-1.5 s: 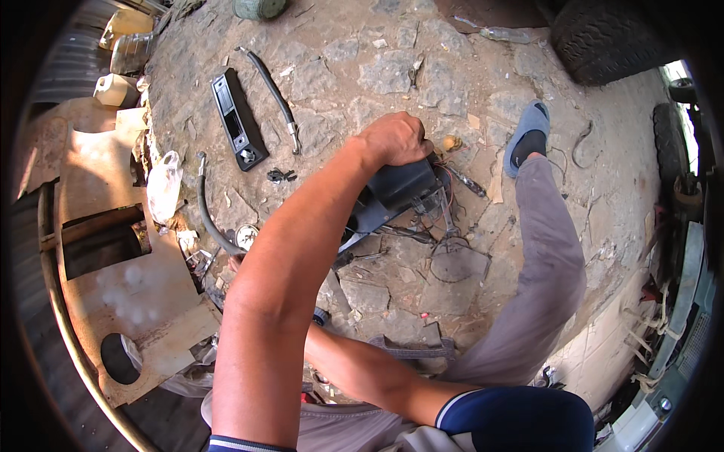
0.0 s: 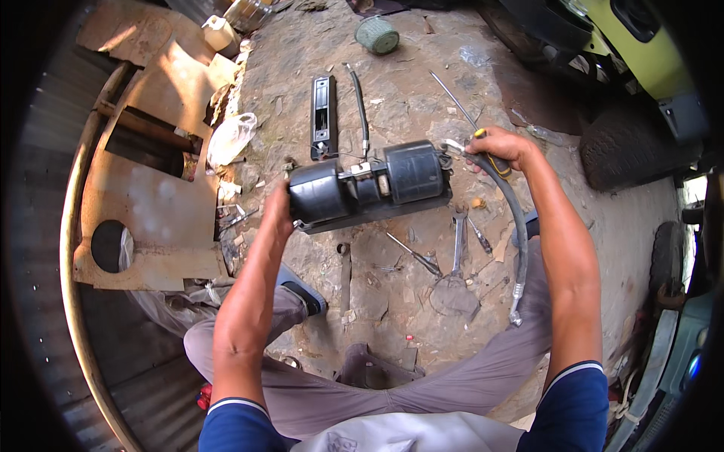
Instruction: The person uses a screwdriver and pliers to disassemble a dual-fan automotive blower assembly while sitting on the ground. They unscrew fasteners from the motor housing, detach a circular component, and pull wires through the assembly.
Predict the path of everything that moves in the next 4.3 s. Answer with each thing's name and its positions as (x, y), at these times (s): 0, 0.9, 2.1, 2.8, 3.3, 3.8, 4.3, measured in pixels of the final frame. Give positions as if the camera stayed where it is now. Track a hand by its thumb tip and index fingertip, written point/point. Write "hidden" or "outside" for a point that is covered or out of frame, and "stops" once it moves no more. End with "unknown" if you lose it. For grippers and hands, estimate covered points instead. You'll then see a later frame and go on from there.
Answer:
black dual-fan blower assembly with hose: (369, 188) (390, 206) (394, 210) (394, 204) (397, 209) (424, 206) (411, 206)
long yellow-handled screwdriver: (484, 145) (506, 160) (481, 287) (467, 258) (436, 250) (397, 194) (381, 211)
left hand: (288, 179)/(300, 182) (318, 191)/(312, 199) (353, 220)/(335, 182) (371, 199)/(366, 192) (372, 197)/(374, 189) (377, 189)/(379, 191) (354, 180)/(356, 184)
right hand: (468, 149)/(469, 156) (490, 163)/(498, 164) (457, 291)/(464, 291) (446, 259)/(444, 249) (416, 251)/(418, 246) (381, 191)/(386, 189) (363, 214)/(371, 207)

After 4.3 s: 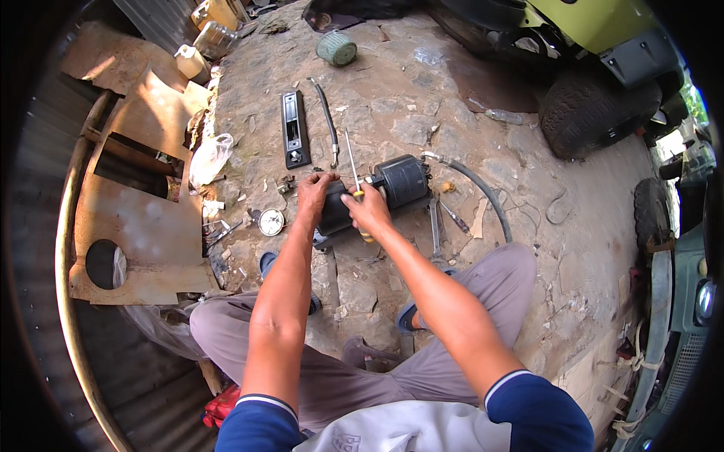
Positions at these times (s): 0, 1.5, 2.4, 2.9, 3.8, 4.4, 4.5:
black dual-fan blower assembly with hose: (387, 190) (370, 193) (369, 195) (368, 194) (368, 193) (376, 197) (376, 197)
long yellow-handled screwdriver: (360, 198) (343, 227) (348, 227) (351, 227) (365, 239) (383, 255) (381, 255)
left hand: (332, 172)/(335, 176) (309, 162)/(312, 160) (314, 162)/(318, 163) (316, 163)/(322, 167) (323, 170)/(328, 168) (350, 224)/(336, 172) (351, 223)/(337, 173)
right hand: (343, 202)/(351, 196) (338, 233)/(338, 228) (343, 233)/(343, 226) (347, 234)/(354, 223) (359, 245)/(364, 238) (378, 259)/(383, 256) (377, 259)/(382, 256)

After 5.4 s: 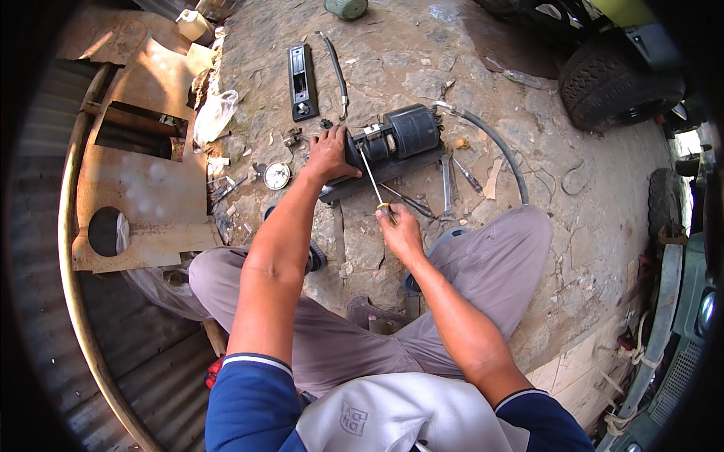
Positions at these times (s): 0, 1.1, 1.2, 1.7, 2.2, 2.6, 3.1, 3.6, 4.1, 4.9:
right hand: (378, 211)/(385, 211) (389, 196)/(380, 210) (381, 206)/(384, 216) (386, 204)/(382, 214) (392, 198)/(381, 209) (390, 200)/(379, 214) (382, 212)/(389, 219) (385, 201)/(377, 216) (379, 206)/(382, 217) (378, 213)/(389, 218)

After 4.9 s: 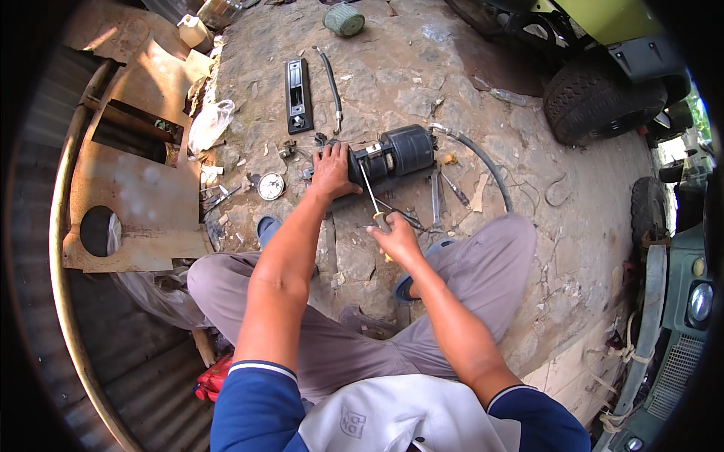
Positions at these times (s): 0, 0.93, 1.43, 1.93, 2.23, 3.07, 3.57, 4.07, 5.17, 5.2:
long yellow-handled screwdriver: (379, 217) (378, 214) (382, 211) (386, 216) (382, 216) (379, 214) (383, 217) (380, 214) (391, 232) (390, 232)
left hand: (358, 193)/(345, 144) (358, 191)/(346, 142) (357, 191)/(344, 142) (359, 191)/(346, 142) (357, 192)/(344, 142) (357, 191)/(345, 142) (356, 191)/(342, 142) (358, 191)/(345, 141) (267, 193)/(265, 195) (269, 193)/(266, 196)
right hand: (374, 222)/(384, 228) (381, 213)/(378, 225) (387, 208)/(374, 219) (377, 220)/(386, 222) (377, 221)/(381, 226) (383, 212)/(374, 223) (378, 216)/(377, 229) (378, 215)/(379, 228) (390, 228)/(384, 239) (390, 229)/(384, 240)

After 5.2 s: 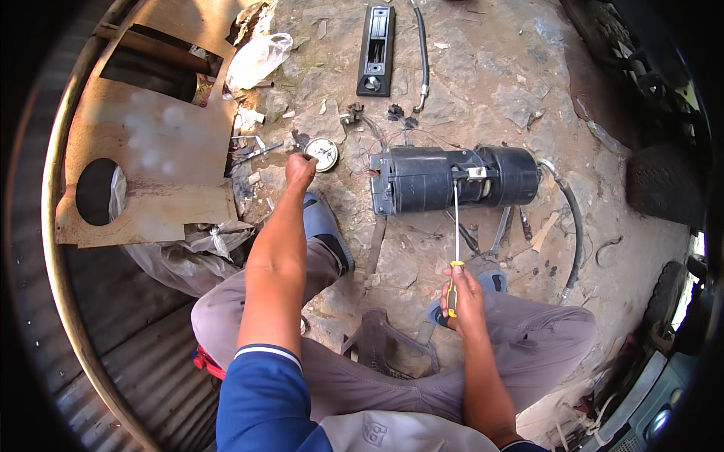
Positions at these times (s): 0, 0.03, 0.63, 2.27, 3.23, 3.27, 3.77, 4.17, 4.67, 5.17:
long yellow-handled screwdriver: (456, 268) (455, 267) (458, 271) (454, 318) (461, 309) (460, 306) (489, 258) stops
left hand: (313, 160)/(310, 161) (315, 160)/(312, 161) (329, 156)/(321, 163) (397, 208)/(409, 204) (424, 217)/(429, 216) (429, 217)/(434, 215) (456, 186)/(451, 166) (468, 169)/(469, 144) stops
right hand: (457, 266)/(445, 272) (457, 267)/(444, 272) (459, 272)/(447, 277) (450, 336)/(460, 312) (456, 320)/(463, 305) (457, 316)/(462, 303) (485, 264)/(488, 261) (482, 258)/(482, 256) (486, 260)/(485, 255) (488, 261)/(488, 258)

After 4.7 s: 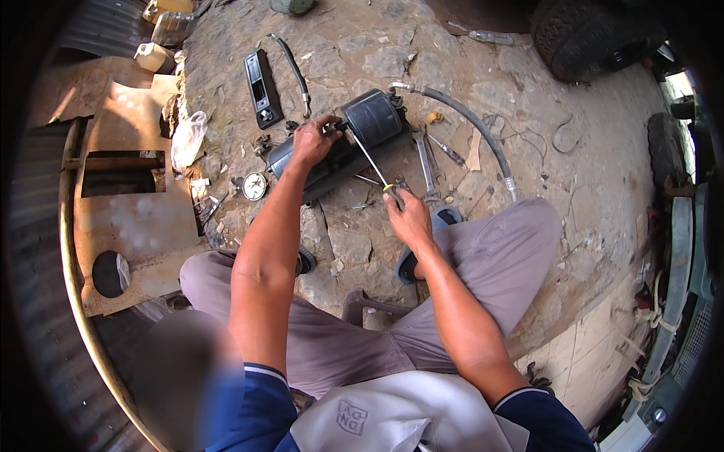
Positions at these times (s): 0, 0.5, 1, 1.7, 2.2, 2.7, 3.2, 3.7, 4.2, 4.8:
left hand: (341, 134)/(336, 123) (342, 135)/(338, 121) (343, 135)/(338, 121) (342, 134)/(337, 121) (344, 137)/(338, 124) (343, 132)/(338, 120) (370, 147)/(378, 153) (372, 144)/(383, 151) (338, 135)/(315, 120) (338, 167)/(307, 129)
right hand: (389, 196)/(393, 194) (390, 196)/(396, 195) (390, 197)/(395, 194) (388, 196)/(392, 193) (394, 180)/(390, 196) (393, 177)/(376, 191) (395, 176)/(378, 189) (403, 194)/(404, 199) (401, 193)/(404, 200) (390, 194)/(407, 188)

